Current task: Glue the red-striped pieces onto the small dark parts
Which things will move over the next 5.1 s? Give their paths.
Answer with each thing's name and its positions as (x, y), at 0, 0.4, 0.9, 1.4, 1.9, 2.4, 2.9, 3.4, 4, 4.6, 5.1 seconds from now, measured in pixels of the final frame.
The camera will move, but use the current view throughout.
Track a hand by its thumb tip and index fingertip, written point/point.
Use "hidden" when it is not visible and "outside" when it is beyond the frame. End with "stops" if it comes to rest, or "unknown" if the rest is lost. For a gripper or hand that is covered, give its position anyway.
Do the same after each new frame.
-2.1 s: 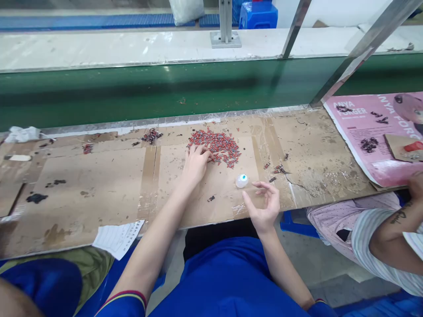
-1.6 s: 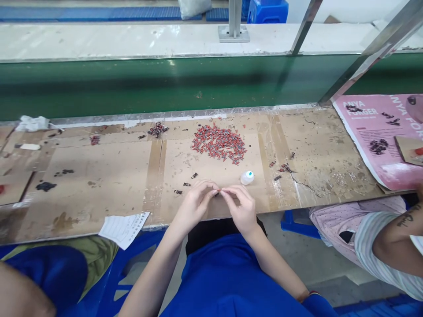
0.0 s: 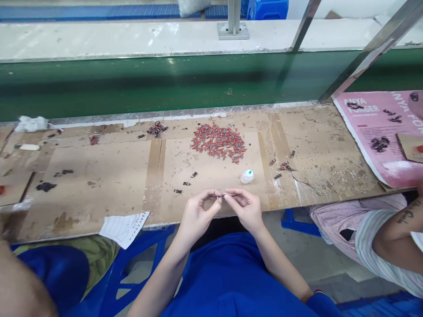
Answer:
small glue bottle with blue nozzle: (247, 177) (247, 177) (246, 178) (242, 183) (240, 188) (239, 188) (239, 188) (238, 188) (252, 178) stops
small dark part: (219, 195) (275, 179) hidden hidden hidden hidden hidden hidden hidden hidden hidden
small dark part: (194, 174) (194, 174) (202, 179) (216, 189) stops
red-striped piece: (222, 195) (277, 180) hidden hidden hidden hidden hidden hidden hidden hidden hidden
left hand: (221, 198)/(223, 197) (221, 185)/(220, 180) (201, 180)/(204, 181) (214, 189)/(215, 183) (214, 189)/(213, 187) (214, 189)/(213, 188) (213, 189)/(213, 187) (213, 189)/(213, 187) (213, 187)/(212, 182) (216, 155)/(218, 159) (217, 164)/(220, 167)
right hand: (224, 197)/(223, 193) (279, 181)/(276, 177) (238, 181)/(240, 172) (237, 185)/(239, 180) (234, 186)/(236, 192) (234, 186)/(235, 191) (234, 186)/(234, 191) (234, 186)/(235, 192) (245, 183)/(257, 176) (249, 192)/(262, 183) (227, 190)/(228, 183)

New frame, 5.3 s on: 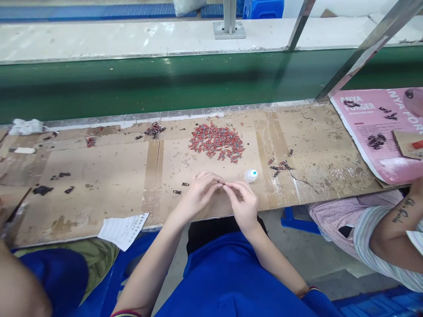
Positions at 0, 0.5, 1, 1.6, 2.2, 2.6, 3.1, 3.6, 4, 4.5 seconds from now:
small glue bottle with blue nozzle: (251, 176) (251, 176) (251, 176) (251, 176) (251, 176) (250, 176) (246, 184) (232, 185) stops
small dark part: (215, 189) (215, 188) (217, 191) (218, 195) (261, 187) hidden hidden hidden hidden hidden
small dark part: (185, 184) (185, 184) (185, 184) (185, 184) (185, 184) (196, 185) (210, 186) stops
red-striped piece: (223, 183) (224, 187) (220, 190) (221, 195) (263, 187) hidden hidden hidden hidden hidden
left hand: (219, 183)/(223, 187) (211, 188)/(214, 187) (215, 192)/(216, 192) (219, 199)/(220, 198) (241, 205)/(240, 192) (179, 187)/(194, 186) (208, 185)/(212, 186) (207, 188)/(211, 187) stops
right hand: (225, 186)/(222, 185) (224, 188)/(222, 189) (221, 192)/(220, 195) (223, 197)/(226, 196) (266, 189)/(265, 186) (247, 182)/(254, 169) (240, 188)/(243, 181) (227, 183)/(229, 185) stops

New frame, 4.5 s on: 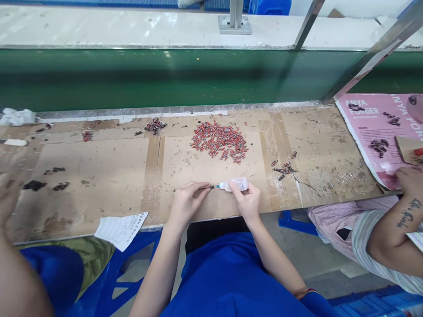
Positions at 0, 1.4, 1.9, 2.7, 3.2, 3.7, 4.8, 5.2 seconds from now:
small glue bottle with blue nozzle: (235, 185) (253, 176) stops
small dark part: (211, 187) (209, 184) (209, 184) (209, 184) (214, 185) (215, 186) (231, 190) (249, 193)
red-striped piece: hidden hidden hidden (223, 174) (217, 184) (217, 185) (233, 189) (251, 193)
right hand: (229, 182)/(229, 185) (240, 186)/(256, 185) (213, 150)/(214, 150) (223, 179)/(220, 176) (215, 185)/(216, 186) (218, 187)/(217, 187) (235, 193)/(232, 187) (254, 197)/(248, 189)

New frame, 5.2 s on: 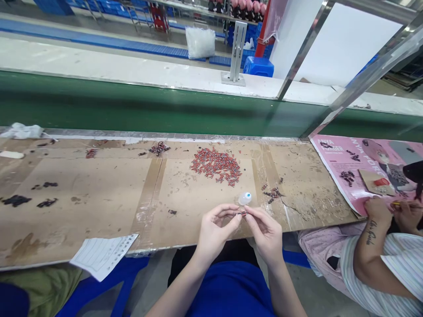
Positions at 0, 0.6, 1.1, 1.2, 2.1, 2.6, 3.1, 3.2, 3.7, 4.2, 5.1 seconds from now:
small glue bottle with blue nozzle: (245, 199) (245, 198) (239, 202) (237, 203) (228, 208) (229, 207) (229, 208) (229, 208) (242, 200) stops
small dark part: (172, 211) (173, 212) (207, 211) stops
left hand: (244, 216)/(239, 209) (170, 210)/(179, 210) (205, 211)/(208, 211) (205, 212)/(209, 211) (206, 213)/(206, 211) (206, 212)/(206, 211) (206, 212)/(206, 210) (206, 212)/(206, 211) (206, 205)/(207, 203) (214, 180)/(216, 182) (204, 211)/(207, 209)
right hand: (246, 216)/(240, 209) (244, 202)/(249, 191) (235, 203)/(235, 201) (233, 202)/(234, 200) (226, 204)/(223, 208) (227, 203)/(224, 209) (227, 203)/(225, 210) (230, 202)/(228, 209) (235, 203)/(246, 197) (240, 212)/(249, 205) (222, 212)/(219, 213)

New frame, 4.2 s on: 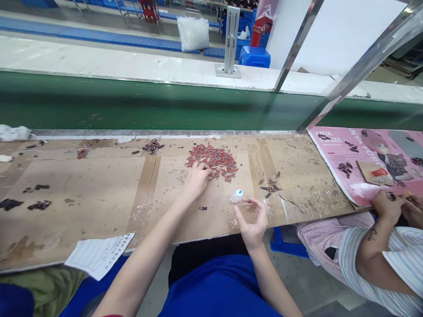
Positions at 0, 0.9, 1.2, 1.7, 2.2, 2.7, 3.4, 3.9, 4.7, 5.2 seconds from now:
small dark part: (203, 208) (203, 207) (208, 209) (208, 212) (211, 215) (217, 215) (219, 215) (229, 212) hidden hidden
bunch of small dark parts: (40, 205) (40, 205) (40, 205) (40, 205) (40, 205) (40, 205) (40, 205) (40, 205) (100, 199) (190, 198)
red-striped piece: hidden (216, 208) (212, 210) (211, 212) (213, 215) (219, 214) (221, 214) (232, 212) hidden hidden
left hand: (211, 177)/(214, 178) (202, 208)/(205, 206) (203, 209)/(207, 210) (204, 213)/(210, 213) (209, 217)/(212, 217) (216, 218)/(218, 217) (217, 218)/(219, 217) (216, 217)/(215, 204) (113, 195)/(115, 196) (195, 199)/(198, 199)
right hand: (237, 207)/(246, 200) (218, 208)/(216, 209) (215, 212)/(212, 211) (215, 218)/(205, 217) (218, 222)/(205, 220) (219, 218)/(217, 215) (220, 217)/(217, 217) (237, 211)/(235, 208) (234, 203)/(244, 187) (235, 202)/(241, 197)

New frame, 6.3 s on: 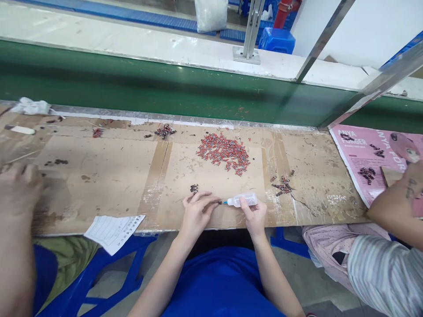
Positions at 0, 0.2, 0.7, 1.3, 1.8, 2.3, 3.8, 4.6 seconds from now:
small glue bottle with blue nozzle: (242, 201) (241, 200) (241, 200) (241, 201) (242, 199) (250, 193) stops
right hand: (238, 197)/(237, 200) (238, 197)/(235, 201) (238, 197)/(235, 201) (238, 198)/(236, 200) (240, 197)/(237, 200) (242, 196)/(254, 193) (227, 205)/(222, 206) (226, 206)/(222, 207)

